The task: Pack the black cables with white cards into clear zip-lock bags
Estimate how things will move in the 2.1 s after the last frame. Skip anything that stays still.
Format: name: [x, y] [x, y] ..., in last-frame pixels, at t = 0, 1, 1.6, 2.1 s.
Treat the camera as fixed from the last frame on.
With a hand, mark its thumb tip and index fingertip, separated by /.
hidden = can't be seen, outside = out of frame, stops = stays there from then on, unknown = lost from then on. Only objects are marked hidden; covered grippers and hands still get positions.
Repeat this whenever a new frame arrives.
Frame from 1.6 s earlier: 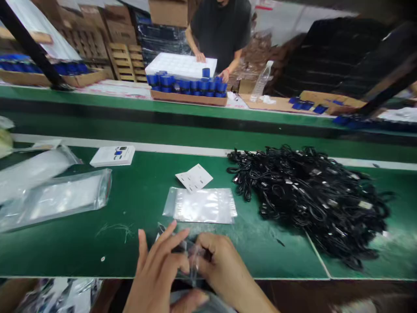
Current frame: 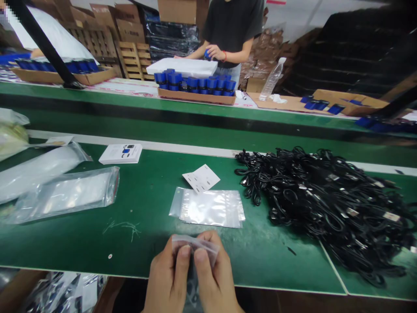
left hand: [189, 243]/[194, 256] [190, 251]/[191, 265] [181, 250]/[186, 253] [184, 251]/[189, 256]
right hand: [197, 244]/[194, 255] [199, 251]/[198, 269] [206, 243]/[202, 255] [201, 249]/[199, 260]

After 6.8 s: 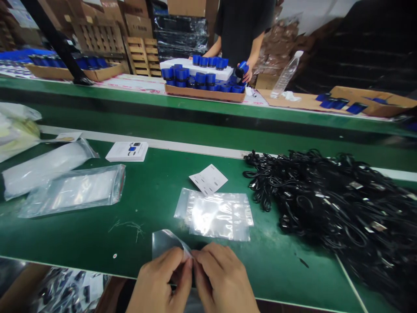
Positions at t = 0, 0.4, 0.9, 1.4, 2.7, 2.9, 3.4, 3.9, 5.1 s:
clear zip-lock bag: [171, 247] [179, 243] [172, 230] [157, 211] [172, 238] [169, 231] [171, 263] [175, 252] [176, 251]
white printed card: [208, 180] [208, 180] [213, 202] [179, 266] [191, 262] [186, 259] [175, 265] [170, 247] [170, 243]
left hand: [186, 259]/[183, 278] [180, 262]/[177, 281] [177, 235]/[177, 256] [154, 232]/[160, 241] [180, 264]/[182, 281] [181, 268]/[187, 275] unknown
right hand: [202, 261]/[191, 263] [210, 242]/[205, 258] [220, 205]/[213, 208] [196, 273]/[194, 275] [201, 268]/[191, 262] [201, 282]/[187, 251] [195, 265]/[186, 264] [274, 203]/[258, 200] [211, 302]/[185, 263]

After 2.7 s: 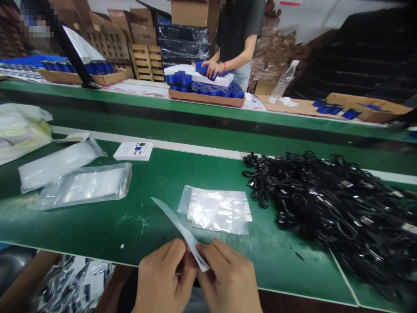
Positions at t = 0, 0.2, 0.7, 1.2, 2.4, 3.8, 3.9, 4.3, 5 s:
clear zip-lock bag: [177, 228] [174, 222] [177, 250] [179, 242] [180, 241] [194, 254] [198, 273] [197, 262] [200, 254]
white printed card: [194, 249] [190, 246] [180, 251] [175, 237] [175, 233] [182, 237] [184, 241] [196, 263] [200, 259]
coiled black cable: hidden hidden hidden hidden [208, 267] [200, 257] [194, 268] [197, 266] [199, 258]
right hand: [204, 255]/[194, 250] [204, 267]/[190, 240] [198, 253]/[190, 251] [272, 199]/[257, 197] [212, 286]/[189, 251] [206, 263]/[211, 272] [207, 274]/[212, 281] [209, 265]/[209, 253] [218, 239]/[216, 251]

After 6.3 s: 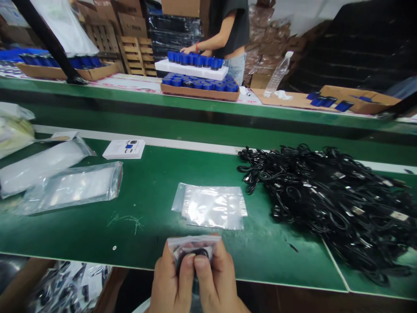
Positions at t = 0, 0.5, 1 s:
clear zip-lock bag: [194, 255] [196, 255] [198, 265]
coiled black cable: [194, 256] [198, 262] [197, 269]
left hand: [190, 255]/[189, 244] [193, 249]/[200, 250] [193, 249]/[195, 256]
right hand: [199, 253]/[190, 250] [204, 245]/[193, 245] [201, 247]/[202, 260]

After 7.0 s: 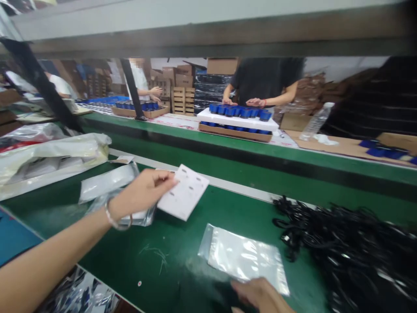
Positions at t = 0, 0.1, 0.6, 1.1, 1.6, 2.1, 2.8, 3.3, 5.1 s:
bunch of white printed cards: [183, 192] [202, 227] [211, 306] [201, 296] [216, 306] outside outside [219, 309] [227, 302]
left hand: [179, 181]/[177, 190] [197, 210]/[193, 224] [202, 289]/[214, 230] [206, 246]/[204, 244] [201, 248]/[226, 259] outside/[253, 304] outside/[247, 289] [227, 292]/[230, 271] [226, 285]/[225, 277]

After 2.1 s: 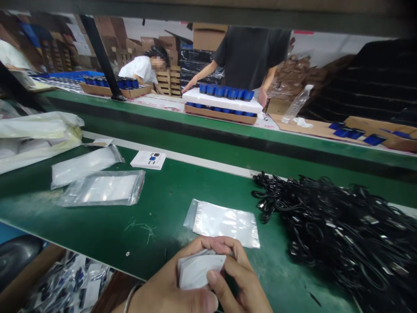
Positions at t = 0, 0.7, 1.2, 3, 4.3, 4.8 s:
bunch of white printed cards: [199, 270] [200, 268] [199, 262] [207, 256] [206, 272] [215, 276]
left hand: [215, 298]/[228, 253] [215, 274]/[224, 244] [206, 248]/[210, 233] [206, 243]/[205, 238] [207, 259]/[203, 243] [215, 265]/[207, 228]
right hand: [210, 272]/[203, 274] [210, 267]/[205, 257] [218, 257]/[207, 292] [206, 273]/[197, 308] [221, 259]/[213, 282] [232, 251]/[225, 287]

